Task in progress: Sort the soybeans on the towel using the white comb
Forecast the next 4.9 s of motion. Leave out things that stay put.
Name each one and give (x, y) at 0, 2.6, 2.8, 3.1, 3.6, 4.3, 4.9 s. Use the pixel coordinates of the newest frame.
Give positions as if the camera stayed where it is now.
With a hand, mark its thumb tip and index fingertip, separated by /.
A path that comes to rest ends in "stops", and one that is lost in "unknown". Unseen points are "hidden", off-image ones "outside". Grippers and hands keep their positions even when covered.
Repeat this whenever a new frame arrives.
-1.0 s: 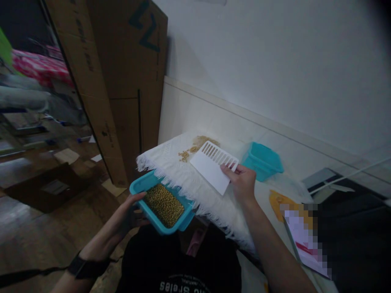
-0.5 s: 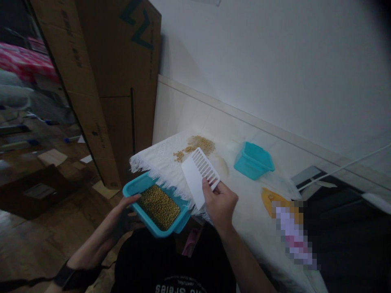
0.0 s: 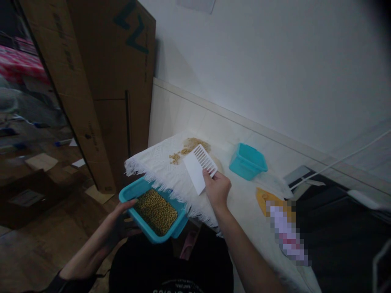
right hand: (205, 170)/(203, 175) (214, 166)/(212, 170) (209, 168)/(207, 174) (221, 168)/(220, 172) (231, 167)/(230, 170) (177, 155)/(176, 162) (204, 163)/(203, 168)

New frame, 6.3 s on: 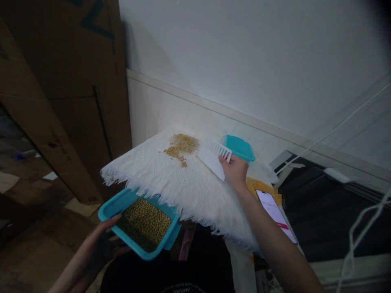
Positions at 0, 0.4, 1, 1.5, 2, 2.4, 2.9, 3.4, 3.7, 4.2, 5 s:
left hand: (125, 220)/(127, 214) (126, 218)/(127, 214) (126, 217)/(128, 214) (127, 216)/(129, 214) (128, 215)/(130, 213) (131, 217)/(134, 214) (138, 220)/(140, 218) (144, 222)/(144, 215) (143, 222)/(146, 214) (141, 222)/(144, 213) (140, 221)/(143, 213)
right hand: (221, 156)/(219, 157) (213, 156)/(213, 159) (196, 149)/(198, 149) (194, 152)/(196, 152) (192, 159)/(195, 158) (194, 166)/(196, 165) (212, 167)/(214, 167) (226, 190)/(225, 189) (226, 193)/(225, 191) (225, 197)/(224, 195) (217, 196)/(216, 195)

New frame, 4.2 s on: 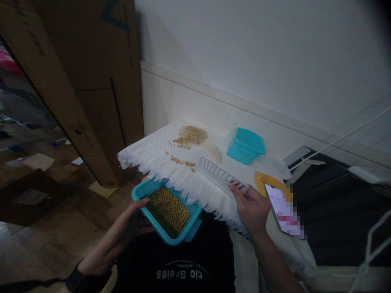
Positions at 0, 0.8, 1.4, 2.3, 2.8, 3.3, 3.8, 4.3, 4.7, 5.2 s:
right hand: (229, 183)/(229, 183) (221, 181)/(221, 181) (215, 183)/(213, 183) (225, 182)/(225, 184) (221, 184)/(220, 186) (224, 190)/(222, 193) (219, 191)/(218, 193) (224, 176)/(223, 179) (220, 177)/(220, 183) (220, 183)/(220, 186)

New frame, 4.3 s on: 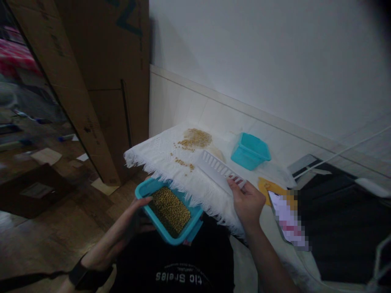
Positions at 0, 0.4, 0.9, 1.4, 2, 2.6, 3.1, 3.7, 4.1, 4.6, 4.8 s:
left hand: (152, 198)/(155, 195) (152, 198)/(154, 194) (152, 197)/(154, 194) (152, 197)/(154, 194) (151, 196)/(151, 195) (150, 197)/(152, 194) (150, 197)/(152, 194) (148, 195)/(150, 194) (145, 193)/(146, 192) (148, 196)/(150, 194) (150, 196)/(151, 195)
right hand: (229, 180)/(227, 183) (226, 181)/(225, 186) (225, 187)/(224, 190) (222, 187)/(220, 190) (219, 176)/(219, 183) (222, 175)/(222, 183) (221, 179)/(222, 189) (211, 176)/(210, 178) (205, 181)/(204, 180) (223, 173)/(223, 177) (222, 174)/(223, 179)

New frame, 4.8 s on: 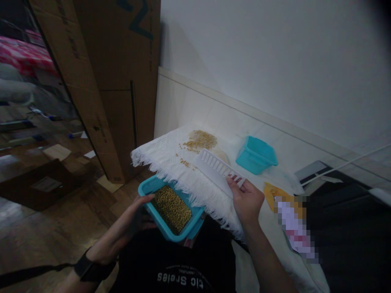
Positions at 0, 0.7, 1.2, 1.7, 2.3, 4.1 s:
right hand: (228, 177)/(229, 182) (226, 179)/(226, 186) (221, 175)/(221, 182) (214, 175)/(214, 181) (218, 181)/(218, 185) (211, 167)/(211, 173)

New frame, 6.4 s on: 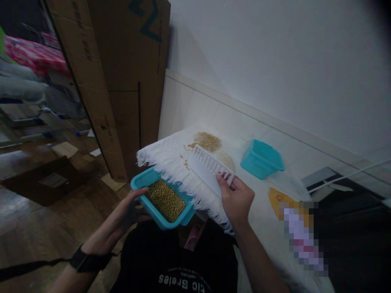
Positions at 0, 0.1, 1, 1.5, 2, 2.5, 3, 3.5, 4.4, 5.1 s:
left hand: (149, 190)/(148, 190) (149, 190)/(148, 190) (147, 188)/(147, 187) (147, 187)/(147, 187) (144, 187)/(145, 187) (144, 187)/(144, 187) (141, 184)/(141, 185) (139, 180)/(139, 182) (141, 188)/(141, 187) (143, 189)/(145, 189)
right hand: (218, 174)/(217, 181) (217, 174)/(216, 182) (204, 178)/(204, 182) (209, 166)/(206, 170) (201, 161)/(199, 162) (198, 159)/(196, 162) (192, 160)/(190, 164) (186, 168)/(184, 172) (203, 168)/(201, 170) (239, 169)/(241, 170)

